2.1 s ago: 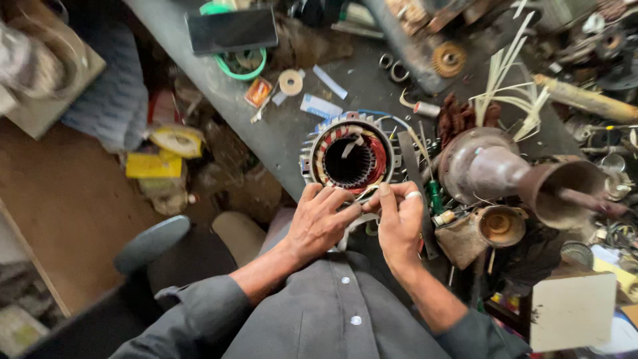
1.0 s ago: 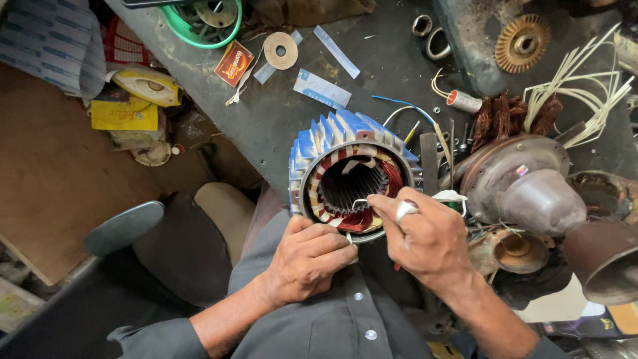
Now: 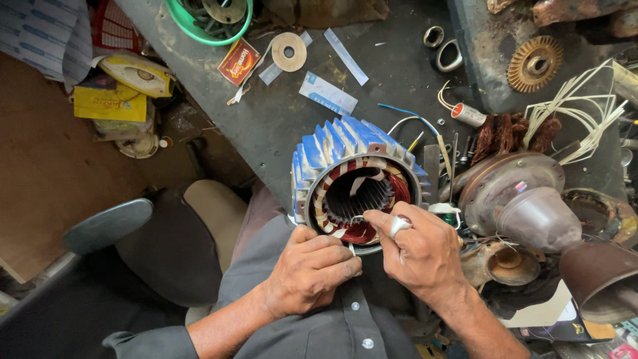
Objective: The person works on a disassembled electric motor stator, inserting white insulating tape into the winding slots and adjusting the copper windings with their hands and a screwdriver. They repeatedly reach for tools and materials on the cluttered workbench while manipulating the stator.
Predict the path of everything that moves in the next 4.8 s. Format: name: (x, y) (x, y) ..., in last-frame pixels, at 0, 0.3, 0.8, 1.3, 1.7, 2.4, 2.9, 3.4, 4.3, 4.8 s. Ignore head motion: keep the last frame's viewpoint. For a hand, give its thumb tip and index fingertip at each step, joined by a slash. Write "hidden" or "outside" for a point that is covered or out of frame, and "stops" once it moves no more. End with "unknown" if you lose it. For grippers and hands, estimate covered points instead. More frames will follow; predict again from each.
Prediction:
blue finned motor stator: (359, 185) (357, 185) (355, 180) (357, 181) (339, 184) (301, 198) (300, 188) (303, 177) stops
white cloth tape strip: (445, 210) (445, 211) (447, 206) (448, 199) (446, 215) (436, 193) (433, 196) (432, 183) (434, 188) (436, 186)
left hand: (342, 275)/(359, 263) (342, 278)/(360, 263) (343, 272)/(360, 260) (345, 269)/(362, 259) (343, 271)/(357, 262) (335, 271)/(345, 265) (338, 263)/(345, 259) stops
right hand: (380, 226)/(371, 212) (379, 222)/(371, 205) (384, 225)/(371, 205) (375, 233)/(359, 215) (358, 213)/(365, 218) (364, 210)/(357, 207) (364, 210)/(353, 208) (369, 206)/(354, 201) stops

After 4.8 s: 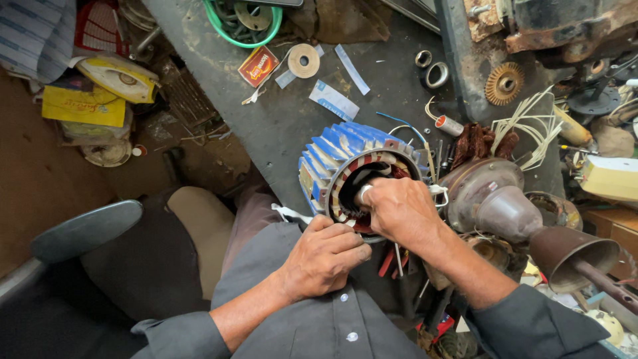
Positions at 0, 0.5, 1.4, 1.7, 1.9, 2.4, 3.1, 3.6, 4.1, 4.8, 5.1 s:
blue finned motor stator: (361, 175) (366, 177) (359, 178) (361, 178) (361, 176) (380, 211) (477, 345) stops
thin bent wire needle: hidden hidden hidden hidden hidden hidden (389, 350) outside (433, 283) (428, 325) (433, 322)
white cloth tape strip: (438, 192) (436, 195) (437, 195) (439, 193) (434, 191) (470, 229) (451, 313) outside (379, 332) hidden hidden
red-handled pliers: (392, 261) (392, 261) (392, 261) (392, 261) (392, 261) (392, 261) (392, 261) (392, 261) (382, 270) (370, 281) (365, 286)
flat steel ruler: (403, 197) (403, 197) (403, 197) (403, 197) (403, 197) (403, 197) (403, 197) (403, 197) (407, 251) outside outside
small red-headed mallet: (398, 255) (398, 255) (398, 255) (398, 255) (398, 255) (398, 255) (398, 255) (398, 255) (437, 217) (520, 280) (520, 280)
left hand: (350, 266)/(368, 251) (350, 265)/(367, 253) (349, 264)/(367, 253) (352, 263)/(369, 252) (350, 263)/(367, 252) (345, 281)/(367, 275) outside outside (433, 289)/(437, 280) (423, 329)/(422, 318) (427, 328)/(429, 315)
right hand: (376, 205)/(365, 203) (372, 203)/(363, 203) (377, 207)/(362, 203) (376, 206)/(367, 202) (375, 206)/(368, 202) (392, 206)/(385, 196) (390, 293)/(379, 291) (370, 294)/(377, 284) (369, 269)/(382, 268) (359, 282)/(385, 270) (352, 318)/(353, 311)

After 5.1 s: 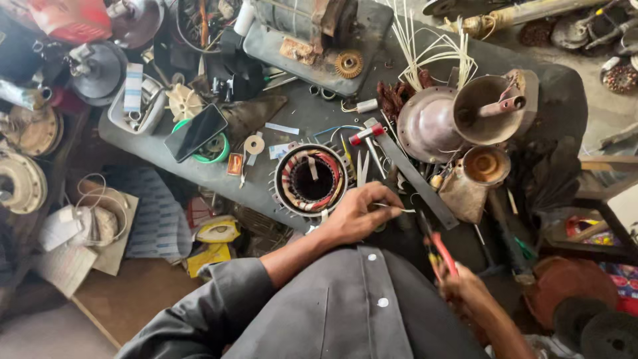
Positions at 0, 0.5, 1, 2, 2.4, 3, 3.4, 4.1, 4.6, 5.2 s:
thin bent wire needle: (399, 208) (388, 203) (415, 212) (417, 208) (421, 209) (417, 211) (420, 207) stops
red-handled pliers: (437, 249) (464, 274) (489, 226) (486, 228) (483, 248) (476, 256) (490, 227) (490, 227) (491, 246) (477, 246)
left hand: (394, 214)/(396, 208) (387, 206)/(387, 202) (402, 212)/(406, 207) (412, 208)/(414, 203) (414, 210)/(416, 200) (412, 210)/(413, 202) (410, 205)/(412, 197) stops
right hand: (446, 283)/(445, 277) (486, 306)/(474, 288) (511, 244)/(518, 246) (510, 255)/(511, 247) (490, 282)/(500, 274) (496, 286)/(482, 259) (495, 251)/(513, 249) (503, 253)/(514, 251) (493, 275)/(502, 268) (511, 288)/(492, 269)

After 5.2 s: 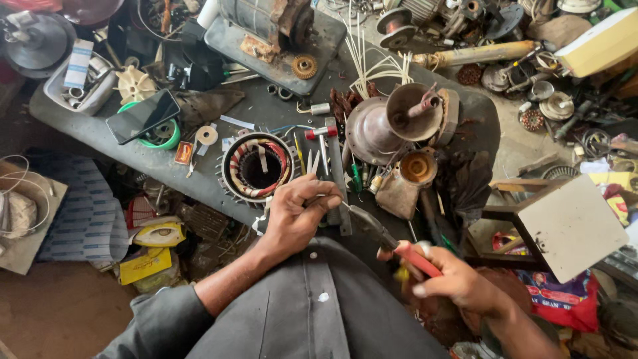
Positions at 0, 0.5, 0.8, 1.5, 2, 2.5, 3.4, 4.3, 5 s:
thin bent wire needle: (343, 203) (340, 192) (304, 143) (292, 173) (285, 190) (291, 212) hidden (263, 187) (266, 170)
white cloth tape strip: (259, 224) (258, 225) (298, 220) (267, 207) (285, 204) (309, 215) (291, 224) (296, 170) (298, 156)
red-handled pliers: (399, 247) (401, 241) (410, 229) stops
left hand: (334, 201)/(336, 195) (334, 192)/(335, 189) (296, 152)/(299, 155) (245, 160)/(244, 154) (270, 213)/(270, 201) (264, 223)/(272, 198) (268, 204)/(267, 194) (267, 204)/(266, 192) (268, 200)/(272, 187)
right hand: (418, 283)/(404, 266) (403, 257)/(406, 239) (292, 187)/(304, 157) (285, 170)/(282, 173) (297, 184)/(299, 182) (299, 215)/(304, 216) (287, 221)/(299, 225) (277, 194)/(263, 179) (278, 169)/(268, 162)

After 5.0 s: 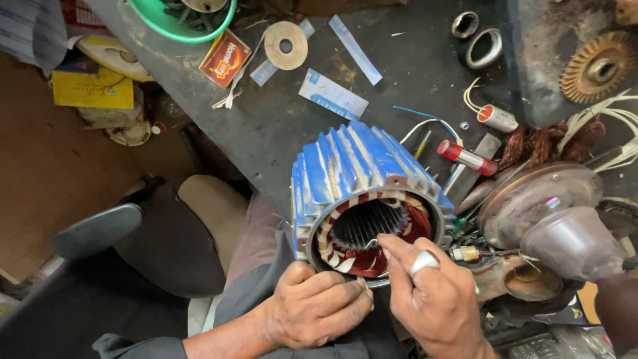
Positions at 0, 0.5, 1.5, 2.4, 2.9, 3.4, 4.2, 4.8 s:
blue finned motor stator: (369, 204) (369, 198) (365, 196) (351, 211) (352, 235) (368, 249) (369, 250) (373, 257)
white cloth tape strip: (455, 298) (466, 272) (471, 259) (480, 260) (256, 296) hidden hidden hidden
left hand: (351, 317)/(368, 296) (350, 310)/(366, 290) (343, 316)/(362, 294) (342, 297)/(353, 294) (342, 305)/(355, 303) (337, 305)/(348, 306) stops
right hand: (392, 255)/(386, 237) (383, 254)/(375, 236) (388, 240)/(372, 230) (375, 235)/(372, 228) (382, 233)/(374, 229) (385, 227)/(376, 222) (371, 240)/(367, 232) (382, 234)/(375, 225)

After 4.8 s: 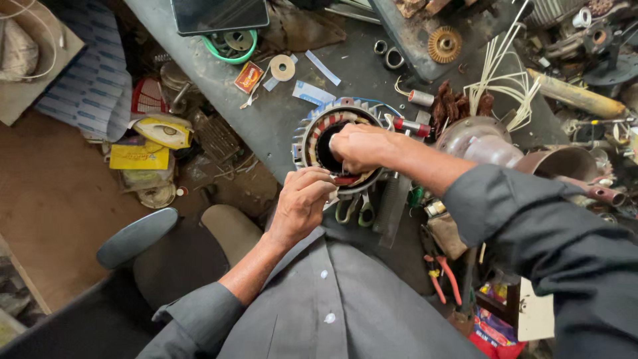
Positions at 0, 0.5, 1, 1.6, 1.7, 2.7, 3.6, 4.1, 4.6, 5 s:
thin bent wire needle: hidden hidden hidden hidden hidden hidden hidden hidden (340, 160) (359, 104)
right hand: (351, 162)/(346, 159) (347, 163)/(343, 164) (351, 166)/(343, 167) (348, 168)/(349, 167) (349, 168)/(343, 168) (354, 164)/(347, 162) (348, 164)/(339, 162) (348, 151)/(345, 156) (347, 148)/(344, 150) (371, 98)/(370, 101)

